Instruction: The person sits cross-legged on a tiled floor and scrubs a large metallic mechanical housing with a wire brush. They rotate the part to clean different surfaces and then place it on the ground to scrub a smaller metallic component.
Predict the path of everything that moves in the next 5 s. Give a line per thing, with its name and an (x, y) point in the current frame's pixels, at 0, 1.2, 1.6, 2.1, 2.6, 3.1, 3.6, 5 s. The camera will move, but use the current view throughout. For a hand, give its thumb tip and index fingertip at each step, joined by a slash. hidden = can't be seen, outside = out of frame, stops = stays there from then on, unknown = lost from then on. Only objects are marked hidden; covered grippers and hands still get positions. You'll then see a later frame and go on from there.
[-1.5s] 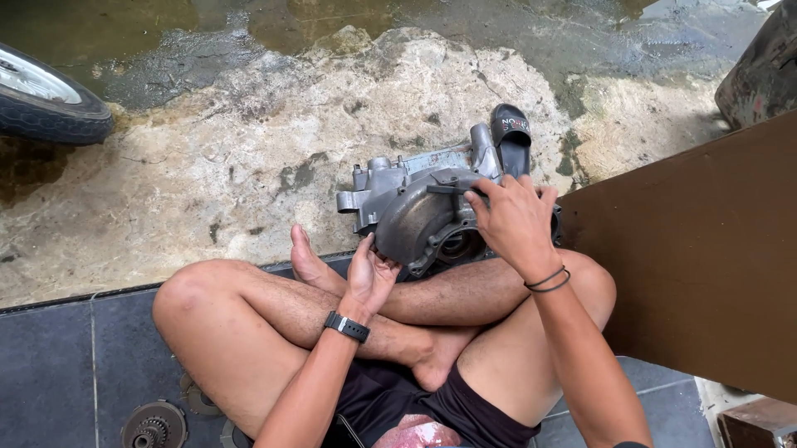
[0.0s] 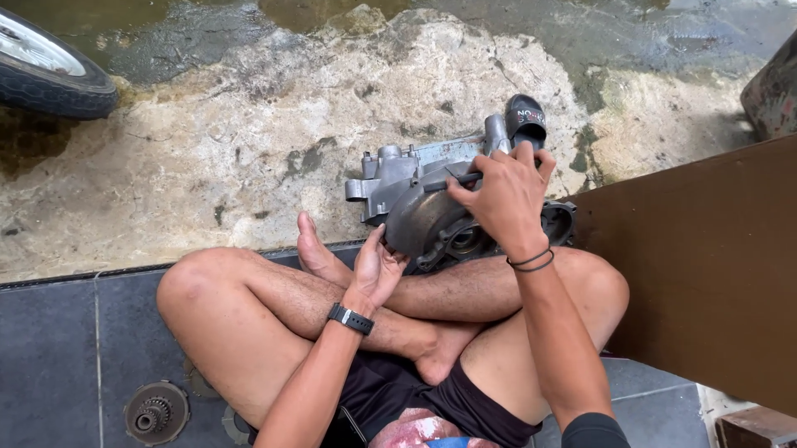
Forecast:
small black-handled wire brush: (496, 169) (462, 200) (460, 206) (501, 178) (454, 211) (463, 203) (467, 195) (502, 194)
left hand: (382, 224)/(398, 225) (387, 224)/(399, 234) (388, 227)/(402, 230) (386, 226)/(399, 229) (386, 223)/(400, 229) (359, 222)/(399, 226) (359, 220)/(398, 225) (382, 222)/(396, 225)
right hand: (450, 186)/(471, 180) (431, 204)/(449, 197) (425, 213)/(444, 203) (451, 193)/(470, 187) (421, 219)/(438, 212) (421, 217)/(440, 212) (424, 204)/(444, 203) (455, 198)/(475, 197)

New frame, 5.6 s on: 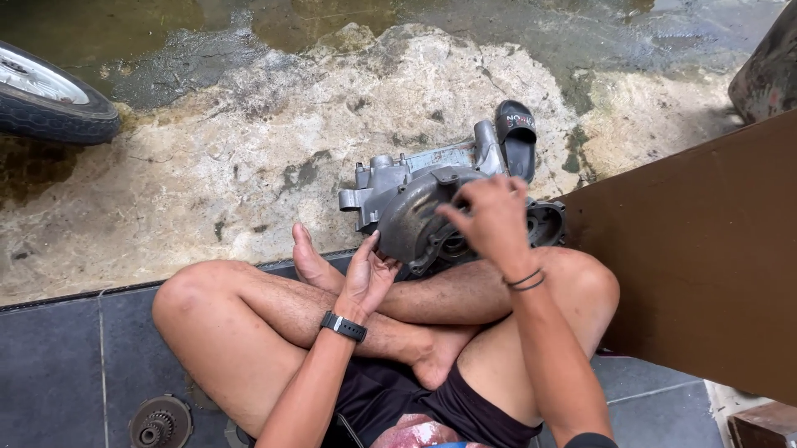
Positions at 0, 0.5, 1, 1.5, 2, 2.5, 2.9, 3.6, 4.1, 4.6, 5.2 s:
small black-handled wire brush: (481, 199) (471, 214) (467, 215) (477, 204) (443, 224) (469, 200) (469, 199) (434, 212) (475, 191) (429, 212) (458, 194)
right hand: (438, 215)/(453, 211) (438, 225)/(450, 218) (436, 228)/(449, 220) (444, 218)/(459, 211) (421, 236)/(433, 229) (434, 214)/(446, 208) (433, 213)/(446, 206) (410, 222)/(420, 213) (436, 199)/(449, 198) (405, 220)/(417, 219) (422, 204)/(436, 204)

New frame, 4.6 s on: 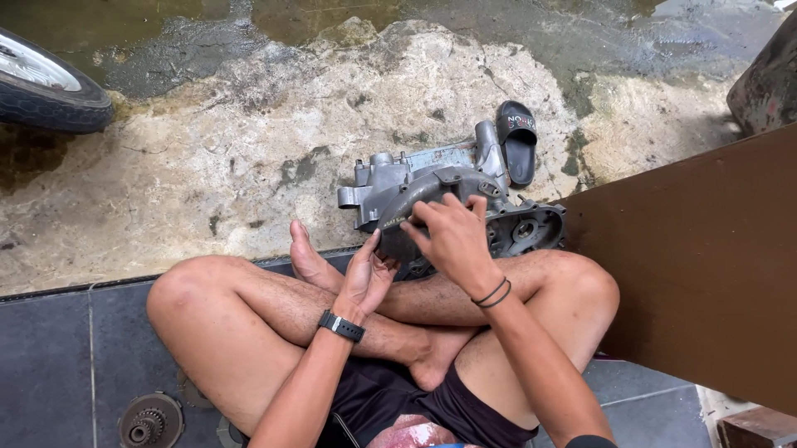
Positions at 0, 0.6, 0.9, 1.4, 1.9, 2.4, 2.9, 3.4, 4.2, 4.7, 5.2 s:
small black-handled wire brush: (436, 213) (466, 196) (480, 194) (436, 213) (469, 198) (459, 205) (427, 225) (473, 198) (464, 201) (426, 222) (464, 203)
right hand: (411, 221)/(424, 220) (429, 205)/(443, 206) (440, 197)/(454, 199) (413, 220)/(427, 218) (430, 206)/(445, 207) (422, 213)/(434, 214) (402, 230)/(416, 232) (434, 204)/(447, 207) (429, 206)/(442, 208) (406, 229)/(418, 230) (427, 212)/(442, 213)

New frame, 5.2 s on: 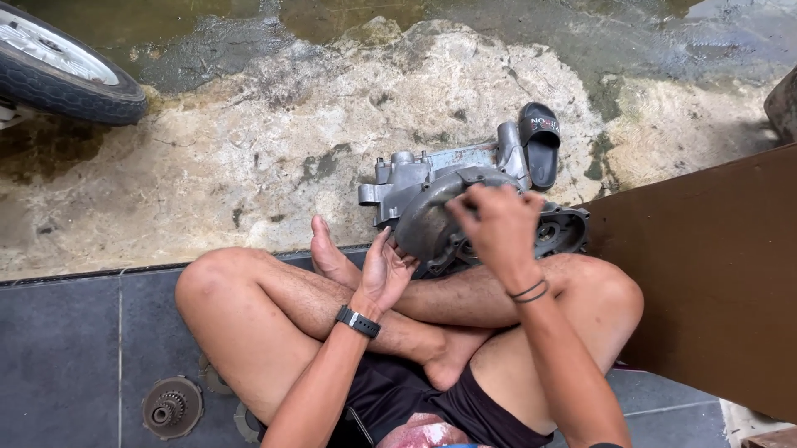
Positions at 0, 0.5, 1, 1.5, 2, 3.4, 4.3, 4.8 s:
small black-handled wire brush: (486, 203) (482, 204) (445, 223) (490, 202) (459, 223) (493, 206) (507, 201) (500, 202)
left hand: (385, 223)/(406, 231) (385, 223)/(405, 230) (385, 225)/(404, 231) (383, 224)/(405, 231) (385, 223)/(407, 230) (386, 228)/(408, 233) (406, 232)/(384, 222) (455, 222)/(485, 194)
right hand: (448, 210)/(462, 211) (444, 211)/(458, 214) (421, 228)/(433, 230) (449, 208)/(462, 211) (430, 231)/(443, 233) (460, 218)/(475, 216) (463, 212)/(481, 210) (464, 208)/(481, 203)

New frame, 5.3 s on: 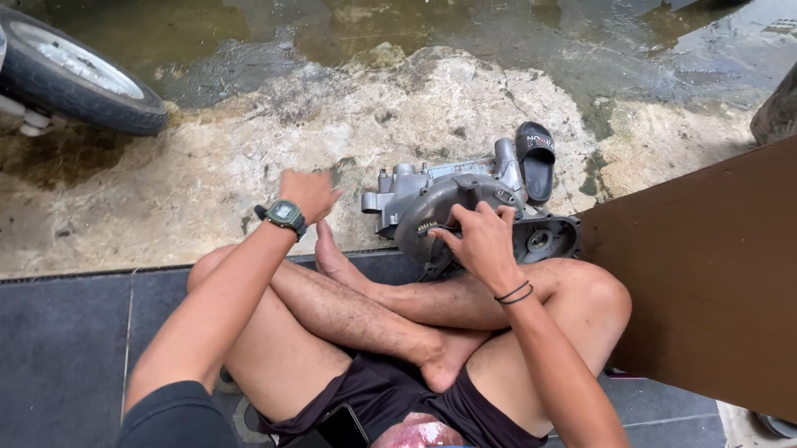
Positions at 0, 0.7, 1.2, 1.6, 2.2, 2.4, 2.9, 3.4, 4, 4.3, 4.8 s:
small black-handled wire brush: (467, 219) (458, 226) (500, 204) (497, 206) (475, 220) (485, 214) (479, 220) (500, 209) (493, 208) (474, 221) (491, 205)
left hand: (342, 193)/(325, 190) (306, 223)/(296, 228) (317, 225)/(342, 203) (314, 233)/(310, 237) (313, 227)/(306, 235) stops
right hand: (437, 232)/(458, 226) (428, 240)/(449, 233) (453, 218)/(478, 212) (459, 217)/(483, 212) (442, 235)/(465, 226) (450, 230)/(474, 222) (442, 237)/(465, 228) (460, 222)/(485, 216) (450, 225)/(474, 218) (439, 235)/(463, 226) (451, 218)/(478, 211)

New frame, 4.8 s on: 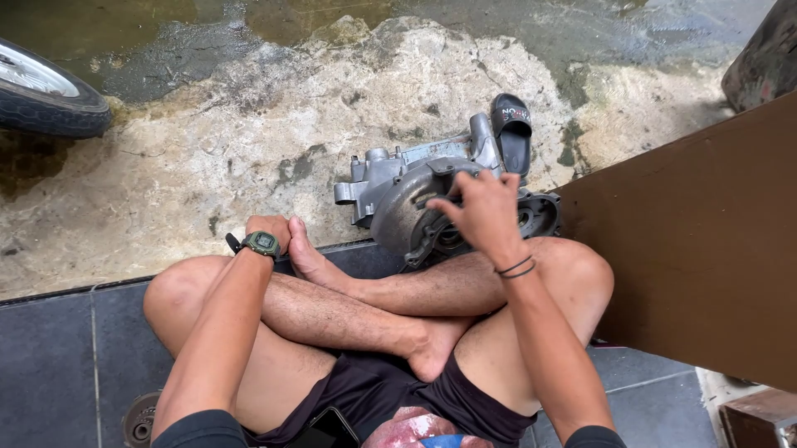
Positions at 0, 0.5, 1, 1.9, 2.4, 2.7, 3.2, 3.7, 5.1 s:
small black-handled wire brush: (467, 193) (425, 223) (439, 209) (437, 213) (423, 230) (446, 214) (429, 231) (463, 199) (426, 224)
right hand: (427, 210)/(455, 200) (396, 239)/(421, 226) (401, 231)/(425, 220) (404, 233)/(427, 222) (394, 247)/(416, 234) (412, 232)/(436, 221) (400, 249)/(422, 235) (421, 222)/(446, 210) (398, 239)/(421, 227)

